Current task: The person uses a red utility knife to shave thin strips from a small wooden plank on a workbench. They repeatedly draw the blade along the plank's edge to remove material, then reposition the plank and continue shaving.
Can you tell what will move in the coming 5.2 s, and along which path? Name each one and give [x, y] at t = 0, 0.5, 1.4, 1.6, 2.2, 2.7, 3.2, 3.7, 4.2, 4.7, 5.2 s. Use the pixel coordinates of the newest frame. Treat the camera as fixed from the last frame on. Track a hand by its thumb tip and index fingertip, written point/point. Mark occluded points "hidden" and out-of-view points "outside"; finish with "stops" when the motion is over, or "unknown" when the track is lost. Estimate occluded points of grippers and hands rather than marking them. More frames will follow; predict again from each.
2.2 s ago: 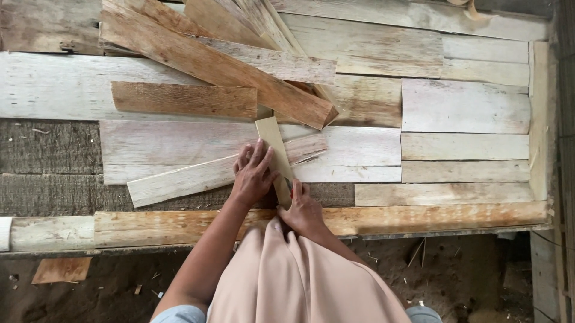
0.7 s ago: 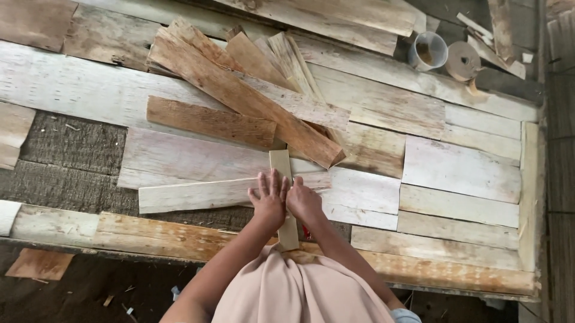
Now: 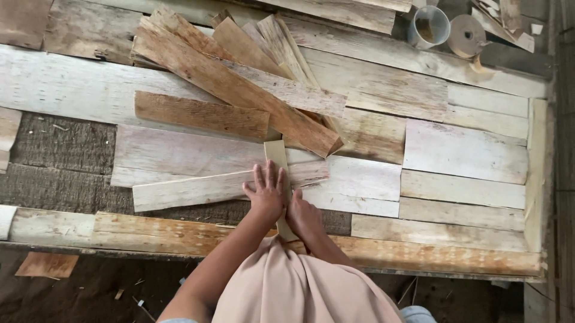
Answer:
red utility knife: [307, 224] [309, 224] hidden hidden [305, 222] [309, 231] [323, 211] [335, 193] [314, 177] [301, 188] hidden
right hand: [289, 207]/[297, 198] [293, 181]/[298, 177] [293, 207]/[296, 199] [294, 205]/[299, 197] [288, 179]/[293, 179] [292, 189]/[294, 187] [305, 190]/[310, 183] [324, 174]/[329, 174] [313, 175]/[317, 175] [300, 191]/[303, 189] [294, 197]/[300, 191]

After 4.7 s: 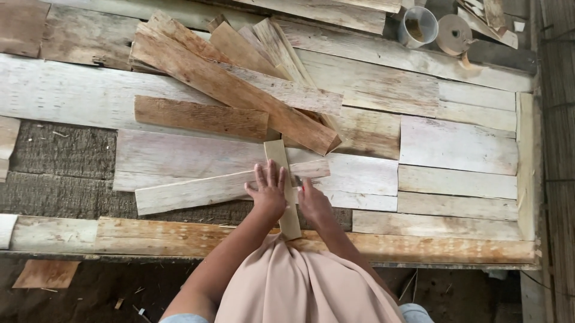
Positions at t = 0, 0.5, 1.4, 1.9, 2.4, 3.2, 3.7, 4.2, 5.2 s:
red utility knife: [300, 187] hidden hidden hidden hidden hidden hidden hidden [334, 187]
right hand: [299, 189]/[302, 188] [293, 196]/[299, 190] [295, 208]/[301, 192] [292, 203]/[298, 201] [293, 206]/[299, 198] [294, 203]/[298, 200] [294, 201]/[299, 200] [297, 209]/[301, 193] [326, 175]/[335, 174]

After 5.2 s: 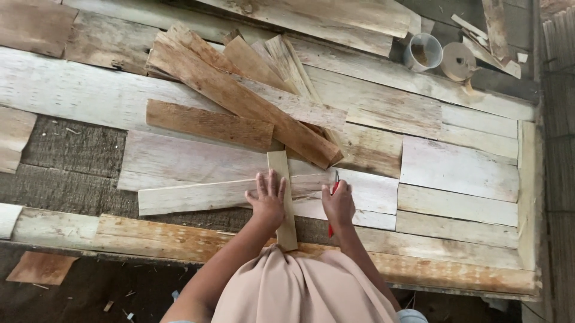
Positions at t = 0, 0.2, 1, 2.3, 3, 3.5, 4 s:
red utility knife: [333, 199] [317, 198] [344, 215] hidden [323, 199] [323, 208] [310, 199]
small beige wooden plank: [284, 200] [283, 199] [284, 200] [282, 199] [285, 199] [283, 188] [308, 171]
left hand: [287, 216]/[283, 180] [284, 215]/[282, 181] [286, 215]/[283, 180] [281, 210]/[281, 180] [286, 217]/[282, 180] [256, 202]/[263, 176] [254, 206]/[265, 178]
right hand: [326, 187]/[335, 187] [308, 193]/[312, 193] [335, 194]/[344, 191] [292, 221]/[297, 211] [320, 201]/[322, 200] [277, 223]/[291, 194] [311, 213]/[317, 199]

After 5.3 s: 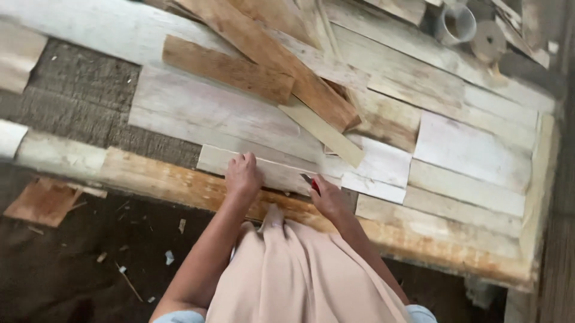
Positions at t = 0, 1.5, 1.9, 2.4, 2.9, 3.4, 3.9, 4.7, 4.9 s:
red utility knife: [313, 184] [338, 135] [356, 142] [417, 122] [326, 137] [296, 157] [260, 173] [276, 179] [279, 180]
small beige wooden plank: [322, 132] [311, 124] [330, 132] [420, 70] [305, 103] [267, 142] [223, 167] stops
long pale veneer strip: [265, 174] [269, 173] [269, 173] [291, 135] [244, 147] [248, 177] [245, 177] hidden hidden
left hand: [256, 168]/[250, 161] [280, 177]/[283, 166] [280, 174]/[284, 164] [297, 131]/[300, 126] [241, 150]/[229, 145] [243, 184]/[207, 177] [216, 176]/[195, 162] [237, 171]/[196, 158] [237, 171]/[195, 158]
right hand: [309, 187]/[312, 180] [329, 154]/[341, 135] [342, 160]/[353, 141] [387, 123]/[418, 104] [313, 147]/[322, 137] [287, 174]/[291, 149] [247, 186]/[247, 163] [271, 194]/[274, 169] [274, 194]/[276, 170]

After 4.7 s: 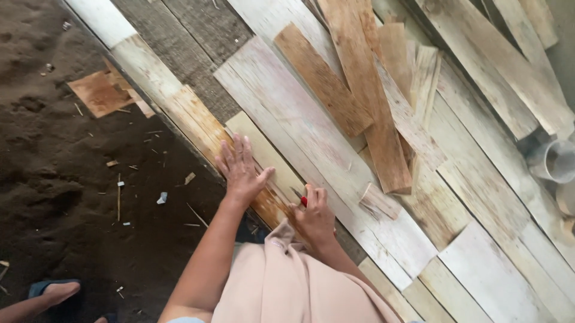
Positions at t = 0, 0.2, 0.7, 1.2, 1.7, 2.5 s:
left hand: [274, 170]/[247, 138] [274, 171]/[247, 138] [245, 162]/[249, 141] [244, 151]/[246, 137] [275, 179]/[250, 140] [275, 180]/[249, 141]

